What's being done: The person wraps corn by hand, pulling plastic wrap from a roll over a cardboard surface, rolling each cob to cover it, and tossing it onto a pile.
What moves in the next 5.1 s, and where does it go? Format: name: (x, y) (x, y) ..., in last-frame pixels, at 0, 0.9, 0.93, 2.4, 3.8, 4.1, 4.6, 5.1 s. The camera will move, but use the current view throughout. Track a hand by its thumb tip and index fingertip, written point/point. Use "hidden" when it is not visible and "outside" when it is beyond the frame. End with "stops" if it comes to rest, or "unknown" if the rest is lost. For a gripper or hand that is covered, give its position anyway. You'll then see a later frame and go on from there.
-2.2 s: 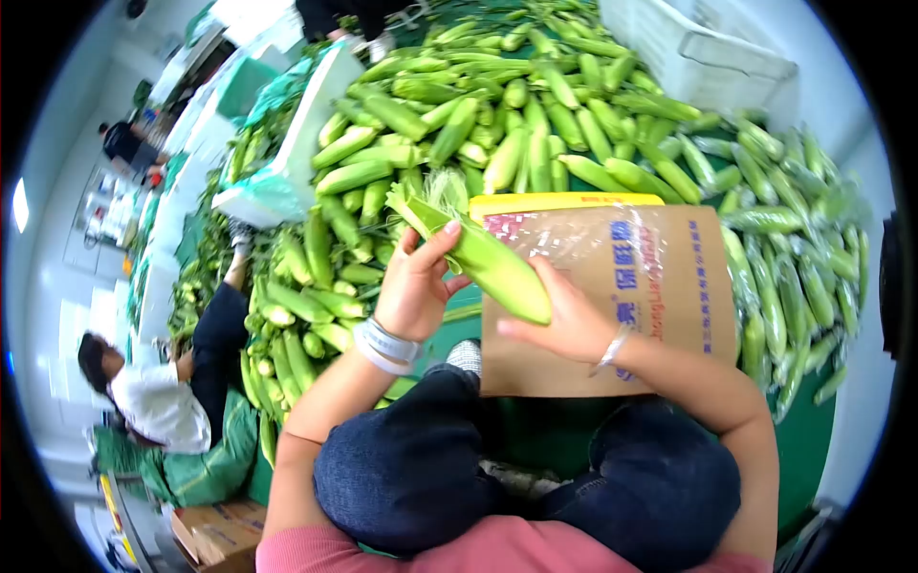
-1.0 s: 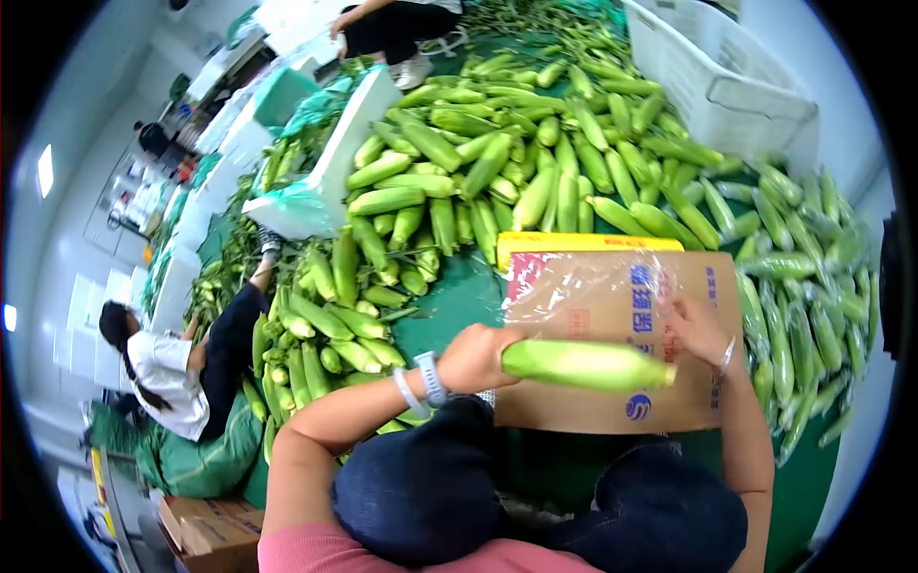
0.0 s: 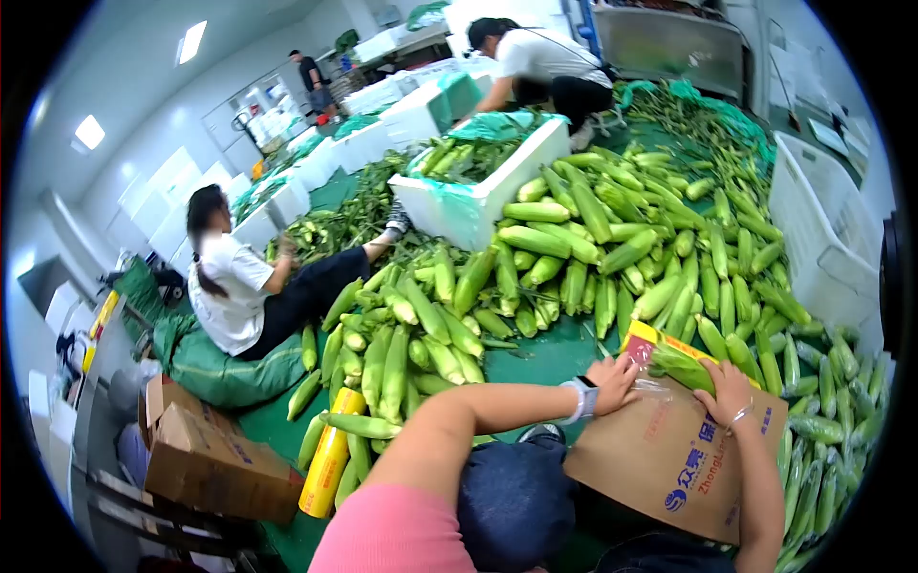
green corn cob: (683, 370) (676, 418) (676, 409) (673, 402) (796, 374) hidden hidden hidden
green corn cob: hidden hidden hidden hidden hidden (451, 364) (712, 326) (710, 379)
left hand: (639, 399)/(635, 374) (686, 463)/(695, 440) (690, 454)/(700, 429) (676, 350)/(645, 352) (415, 358)/(419, 360) (455, 382)/(465, 368) (674, 356)/(685, 329) (674, 386)/(693, 355)
right hand: (696, 398)/(704, 361) (707, 375)/(718, 357) (711, 370)/(723, 355) (682, 441)/(691, 432) (792, 407)/(809, 367) (715, 247)/(709, 217) (732, 417)/(739, 428) (774, 380)/(768, 384)

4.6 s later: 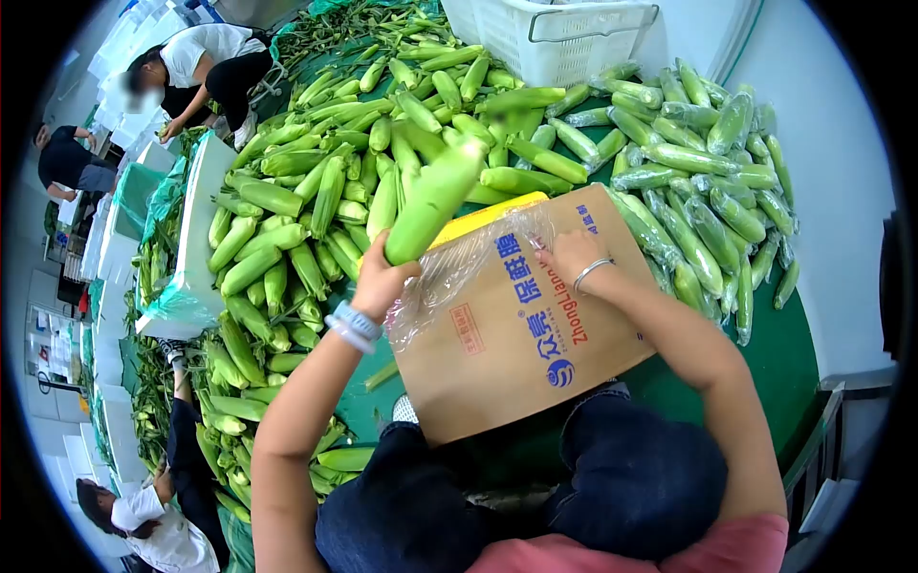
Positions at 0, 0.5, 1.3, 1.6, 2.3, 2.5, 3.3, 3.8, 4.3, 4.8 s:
green corn cob: (430, 203) (481, 245) (482, 250) (466, 262) (489, 303) (504, 412) (530, 341) (390, 344) (425, 371) (435, 440)
left hand: (414, 270)/(404, 232) (449, 286)/(439, 244) (472, 228)/(464, 230) (374, 201)/(368, 204) (378, 372)/(372, 377) (464, 435)/(463, 439) (502, 361)/(521, 322) (360, 304)/(386, 289) (361, 338)/(321, 341) (467, 464)/(491, 413)
right hand: (542, 253)/(562, 253) (554, 189)/(550, 198) (506, 249)/(510, 226) (499, 269)/(489, 228) (541, 313)/(515, 276) (540, 413)/(515, 381) (519, 223)/(523, 211) (441, 369)/(427, 340) (494, 377)/(493, 351) (497, 403)/(485, 390)

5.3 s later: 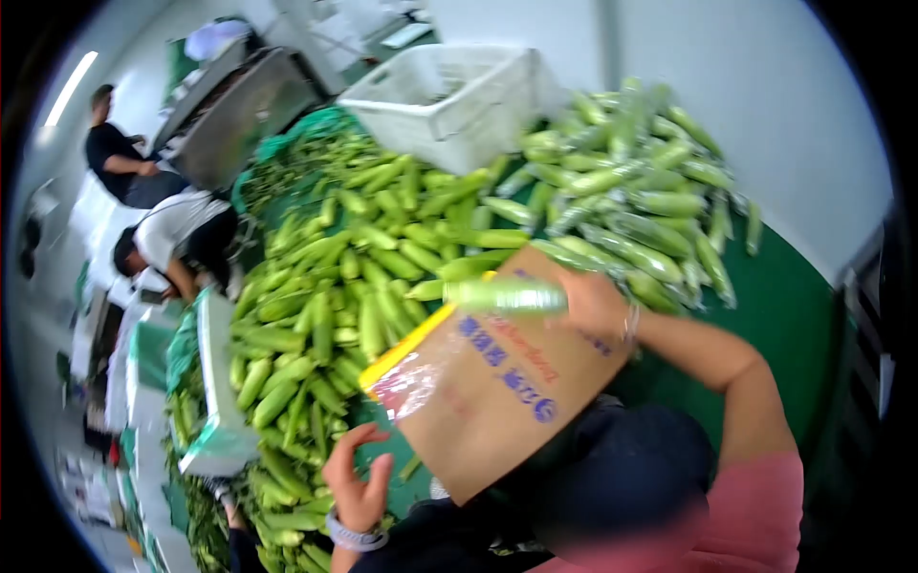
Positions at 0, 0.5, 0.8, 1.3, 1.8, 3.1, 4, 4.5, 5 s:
green corn cob: (514, 297) (598, 245) hidden hidden hidden hidden hidden hidden hidden
green corn cob: (473, 265) (473, 265) (473, 265) (437, 268) (447, 344) (470, 339) (436, 350) (584, 237) (599, 241)
green corn cob: (491, 238) (491, 238) (491, 238) (491, 238) (491, 238) (491, 238) (491, 238) (498, 246) (439, 239)
left hand: (388, 452)/(371, 428) (434, 400)/(422, 383) (435, 304)/(419, 288) (427, 288)/(414, 269) (430, 376)/(415, 344) (475, 371)/(449, 336) (425, 307)/(419, 305) (502, 248)/(492, 244) (437, 267)/(424, 244)
right hand: (550, 326)/(554, 281) (589, 234)/(581, 217) (618, 312)/(621, 300) (505, 322)/(522, 303) (536, 254)/(522, 261) (454, 312)/(450, 307) (468, 399)/(457, 391) (603, 257)/(606, 222) (514, 341)/(536, 331)

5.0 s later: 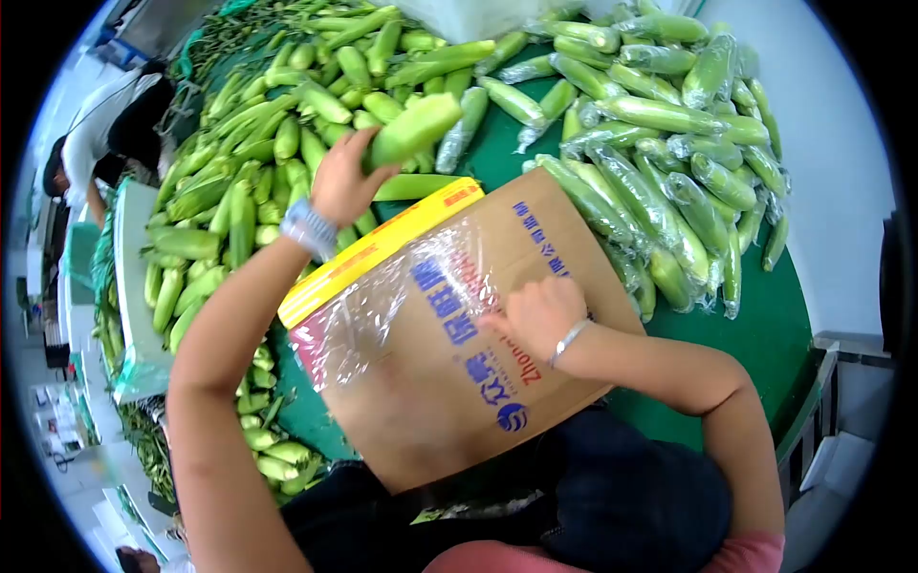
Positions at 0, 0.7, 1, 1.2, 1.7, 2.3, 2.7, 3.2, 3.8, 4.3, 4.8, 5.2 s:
green corn cob: (407, 132) (377, 293) (398, 304) (436, 453) (417, 297) (373, 501) (446, 307) (611, 180) (650, 218) (650, 218) hidden hidden
green corn cob: (413, 186) (413, 186) (413, 186) (413, 186) (413, 186) (413, 186) (413, 186) (426, 186) (391, 284) (400, 309) (478, 458) (437, 314)
left hand: (396, 175)/(381, 136) (360, 356)/(333, 341) (328, 413)/(322, 410) (367, 509)/(368, 508) (428, 341)/(394, 299) (349, 475)/(404, 466) (399, 242)/(375, 254) (398, 203)/(400, 174) (374, 334)/(349, 288) (392, 384)/(361, 376) (418, 501)/(418, 497) (453, 367)/(436, 304)
right hand: (494, 321)/(527, 311) (385, 315)/(356, 282) (424, 329)/(390, 296) (480, 457)/(446, 431) (406, 245)/(411, 233) (455, 438)/(419, 413) (525, 328)/(536, 298) (640, 232)/(649, 184) (550, 283)/(546, 299) (411, 324)/(386, 289) (496, 465)/(471, 433) (421, 217)/(417, 198)

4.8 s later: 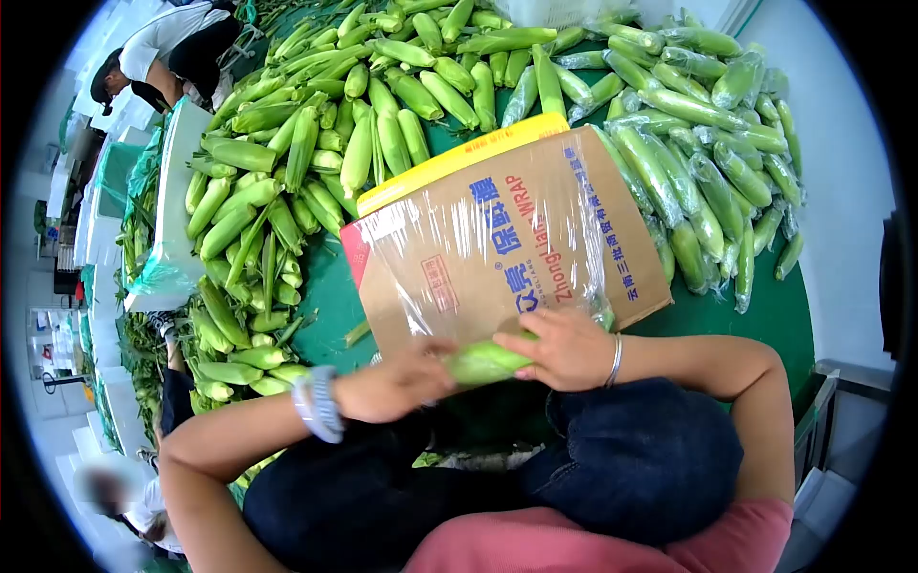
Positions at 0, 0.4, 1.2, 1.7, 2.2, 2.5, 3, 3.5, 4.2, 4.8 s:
green corn cob: (509, 355) (492, 215) (394, 317) (514, 168) (635, 144) (654, 183) hidden hidden hidden hidden
green corn cob: (393, 143) (393, 143) (393, 143) (393, 143) (392, 127) (404, 97) (486, 191) (473, 220) (481, 207) (387, 375)
left hand: (447, 385)/(444, 388) (496, 270)/(495, 202) (397, 300)/(430, 300) (463, 118)/(466, 141) (417, 139)/(383, 148) (408, 134)/(396, 99) (479, 222)/(475, 171) (383, 306)/(376, 308) (486, 245)/(474, 210) (407, 325)/(447, 332)
right hand: (524, 369)/(505, 333) (487, 142)/(485, 128) (481, 266)/(473, 232) (575, 204)/(589, 163) (643, 175)/(657, 148) (535, 210)/(567, 202) (498, 181)/(493, 168) (496, 233)/(485, 194) (475, 167)/(484, 150) (494, 260)/(485, 240)

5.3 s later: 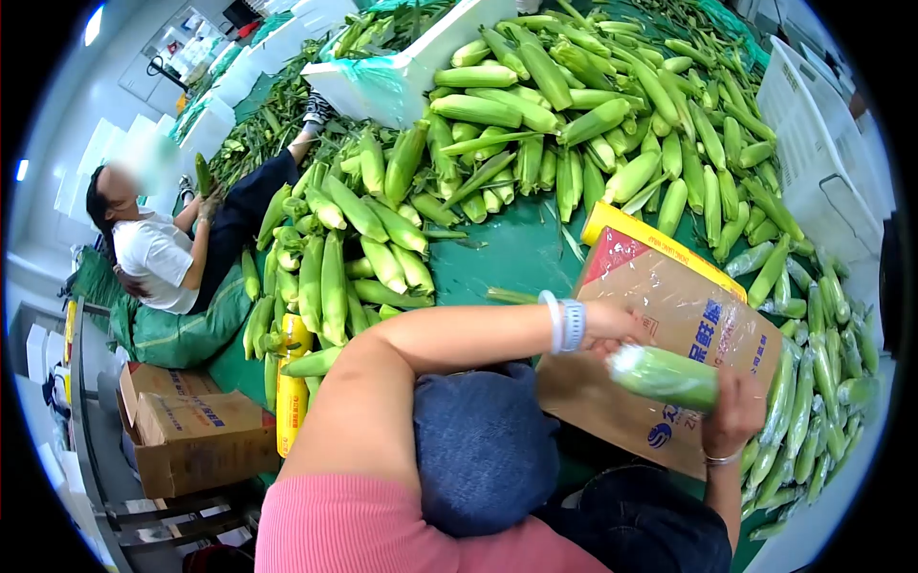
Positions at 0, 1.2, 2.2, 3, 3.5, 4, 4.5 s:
green corn cob: hidden (719, 298) (676, 378) (633, 384) (681, 330) (746, 362) (809, 375)
left hand: (644, 322)/(637, 317) (680, 304)/(709, 266) (639, 435)/(674, 397) (631, 383)/(622, 408) (703, 302)/(691, 262) (654, 230)/(643, 258) (534, 167)/(517, 147)
right hand: (722, 390)/(734, 364) (792, 368)/(783, 370) (681, 331)/(684, 318) (695, 336)/(711, 319) (664, 394)/(679, 361) (760, 399)/(779, 383) (792, 410)/(814, 399)

